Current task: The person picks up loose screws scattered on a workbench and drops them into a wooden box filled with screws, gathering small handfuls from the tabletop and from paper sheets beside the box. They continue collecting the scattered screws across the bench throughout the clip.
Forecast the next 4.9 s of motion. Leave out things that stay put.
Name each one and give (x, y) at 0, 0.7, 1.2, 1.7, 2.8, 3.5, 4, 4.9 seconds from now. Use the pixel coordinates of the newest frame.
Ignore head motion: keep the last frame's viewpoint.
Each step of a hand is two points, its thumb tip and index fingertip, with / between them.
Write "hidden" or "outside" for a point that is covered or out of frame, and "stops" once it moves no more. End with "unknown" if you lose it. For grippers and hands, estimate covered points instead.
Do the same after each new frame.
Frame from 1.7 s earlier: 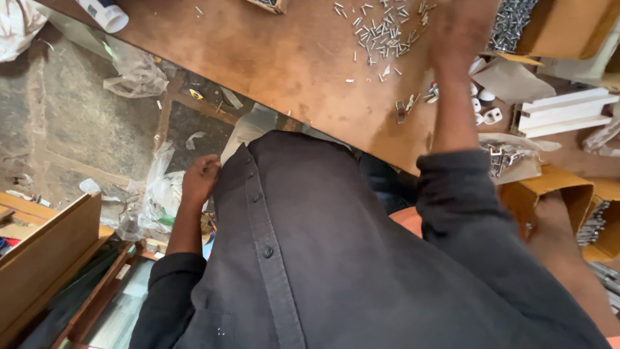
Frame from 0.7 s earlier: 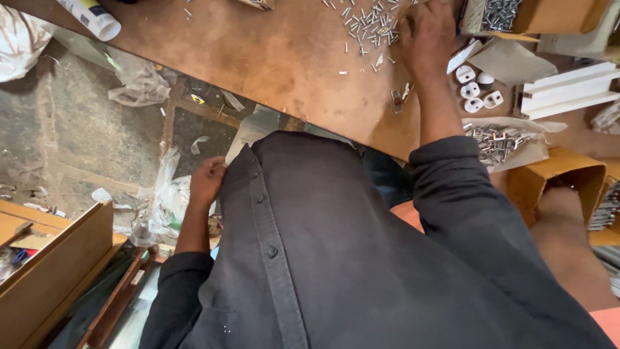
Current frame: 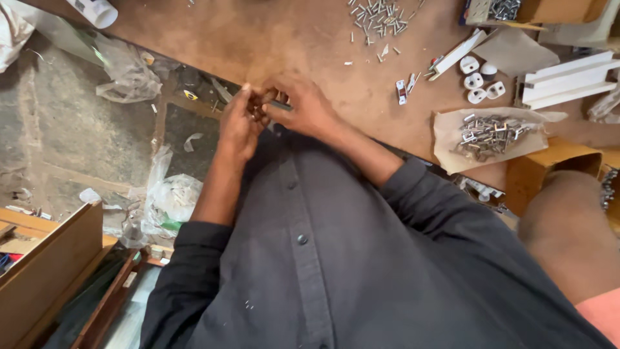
left hand: (245, 91)/(258, 97) outside outside (285, 5)/outside (186, 122)/(180, 117) (231, 161)/(227, 155) (235, 129)/(231, 121) (231, 159)/(225, 151)
right hand: (272, 107)/(273, 93) (344, 81)/(346, 80) (383, 64)/(384, 65) (436, 6)/(437, 8) (406, 50)/(411, 42) (398, 20)/(398, 13) outside outside

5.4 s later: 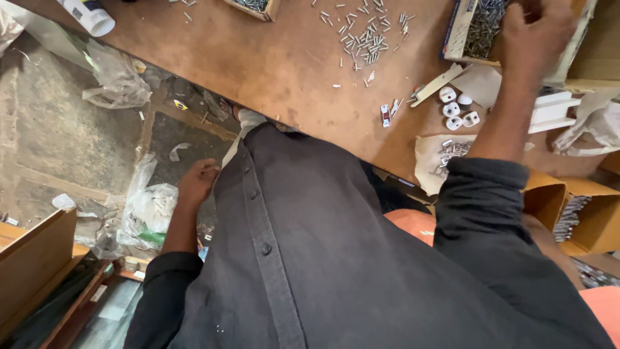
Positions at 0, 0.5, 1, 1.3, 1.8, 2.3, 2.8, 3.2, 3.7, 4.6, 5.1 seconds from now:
handful of small silver screws: hidden hidden hidden hidden (281, 66) (286, 72) (281, 79) (280, 80) (280, 81) (283, 81) (288, 79)
left hand: (218, 168)/(213, 159) (215, 172)/(211, 162) (216, 152)/(214, 146) (261, 72)/(274, 76) (281, 37)/(298, 51) (288, 45)/(305, 58) (282, 55)/(297, 65) (281, 56)/(296, 66) (280, 57)/(295, 67) (282, 57)/(298, 67) (287, 54)/(305, 65)
right hand: (522, 6)/(524, 7) (401, 17)/(411, 7) (396, 9)/(396, 8) (313, 61)/(317, 54) (364, 48)/(376, 29) (365, 38)/(368, 31) (396, 14)/(397, 11) outside (363, 41)/(367, 33) (384, 30)/(381, 23) (381, 32)/(353, 30)

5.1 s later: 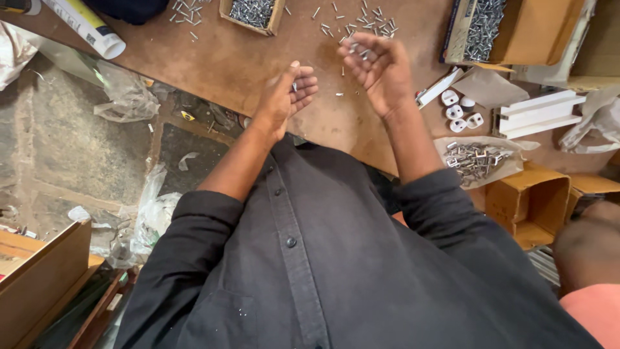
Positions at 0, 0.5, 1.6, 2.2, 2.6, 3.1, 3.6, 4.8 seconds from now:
handful of small silver screws: (294, 87) (291, 81) (300, 91) (301, 91) (301, 85) (310, 77) (309, 86) (288, 99)
left hand: (293, 64)/(310, 73) (281, 58)/(308, 65) (286, 60)/(321, 68) (288, 60)/(321, 71) (291, 54)/(321, 68) (301, 48)/(324, 66) (304, 55)/(324, 75) (277, 74)/(299, 86)
right hand: (383, 39)/(356, 38) (327, 70)/(301, 67) (306, 96)/(302, 81) (309, 98)/(304, 83) (309, 94)/(313, 87) (317, 83)/(325, 81) (470, 49)/(463, 51) (401, 66)/(408, 62)

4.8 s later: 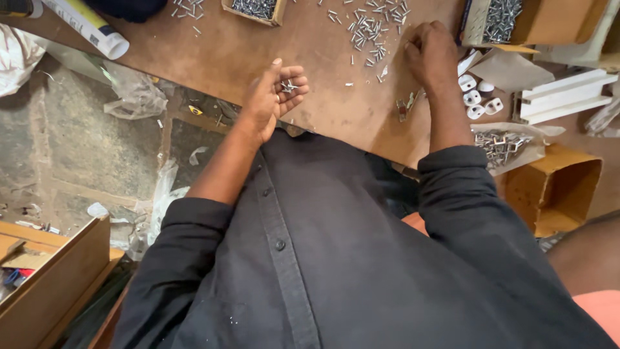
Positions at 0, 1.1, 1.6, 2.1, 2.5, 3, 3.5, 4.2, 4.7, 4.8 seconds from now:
handful of small silver screws: (288, 87) (281, 87) (282, 88) (283, 89) (285, 85) (278, 85) (278, 91) (279, 99) (277, 94) (276, 92)
left hand: (275, 62)/(299, 73) (276, 66)/(291, 74) (278, 68)/(293, 75) (278, 68)/(293, 75) (276, 63)/(295, 71) (270, 61)/(284, 65) (274, 68)/(285, 76) (276, 77)/(286, 84) (275, 72)/(284, 78) (275, 70)/(285, 77)
right hand: (408, 45)/(415, 41) (349, 10)/outside (360, 16)/(360, 3) (405, 8)/(384, 3) (402, 13)/(362, 6) (296, 65)/(291, 53) (331, 29)/(336, 20) (383, 13)/(375, 19) (354, 24)/(353, 13) (349, 24)/(352, 14)

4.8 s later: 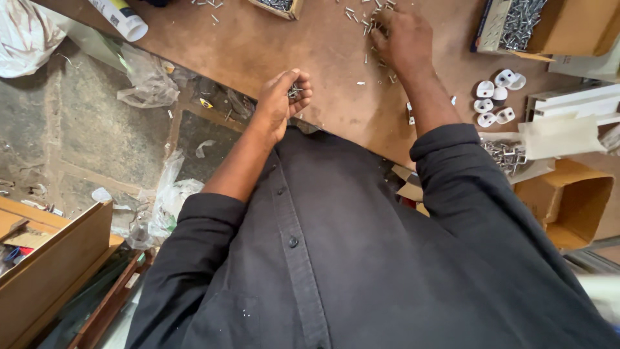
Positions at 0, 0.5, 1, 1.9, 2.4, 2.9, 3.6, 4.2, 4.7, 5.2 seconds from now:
handful of small silver screws: (294, 93) (293, 92) (299, 91) (287, 92) (295, 90) (284, 66) (223, 68) (251, 46) (280, 63) (293, 89)
left hand: (294, 71)/(304, 78) (294, 69)/(304, 77) (301, 71)/(310, 78) (288, 71)/(297, 77) (296, 68)/(306, 74) (286, 44)/(298, 49) (223, 46)/(238, 53) (250, 21)/(267, 35) (278, 38)/(293, 49) (291, 66)/(304, 72)
right hand: (373, 30)/(376, 21) (416, 12)/(421, 14) (511, 15)/(532, 3) (383, 56)/(389, 29) (390, 51)/(394, 39) (369, 88)/(375, 82) (398, 39)/(396, 35) (437, 89)/(428, 89) (502, 60)/(488, 60) (375, 79)/(381, 76)

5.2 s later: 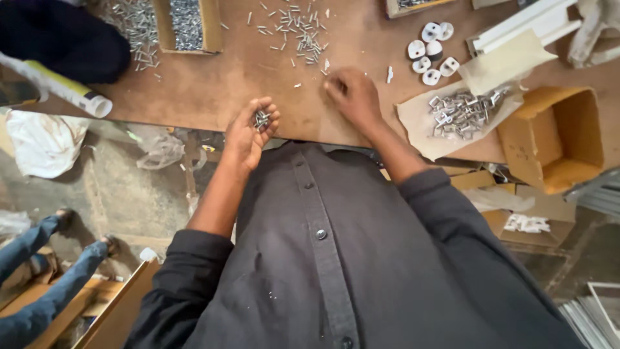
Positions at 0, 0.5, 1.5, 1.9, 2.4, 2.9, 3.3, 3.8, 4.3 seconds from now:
handful of small silver screws: (262, 119) (238, 143) (209, 136) (230, 136) (245, 176) (237, 165) (196, 108) (159, 39) hidden
left hand: (252, 102)/(267, 102) (226, 129)/(240, 126) (201, 122)/(215, 120) (220, 123)/(232, 120) (232, 167)/(243, 159) (222, 154)/(235, 149) (167, 98)/(188, 89) (116, 16)/(152, 6) (111, 0)/outside
right hand: (329, 87)/(334, 82) (324, 55)/(328, 47) (346, 65)/(349, 60) (346, 15)/(343, 17) unknown

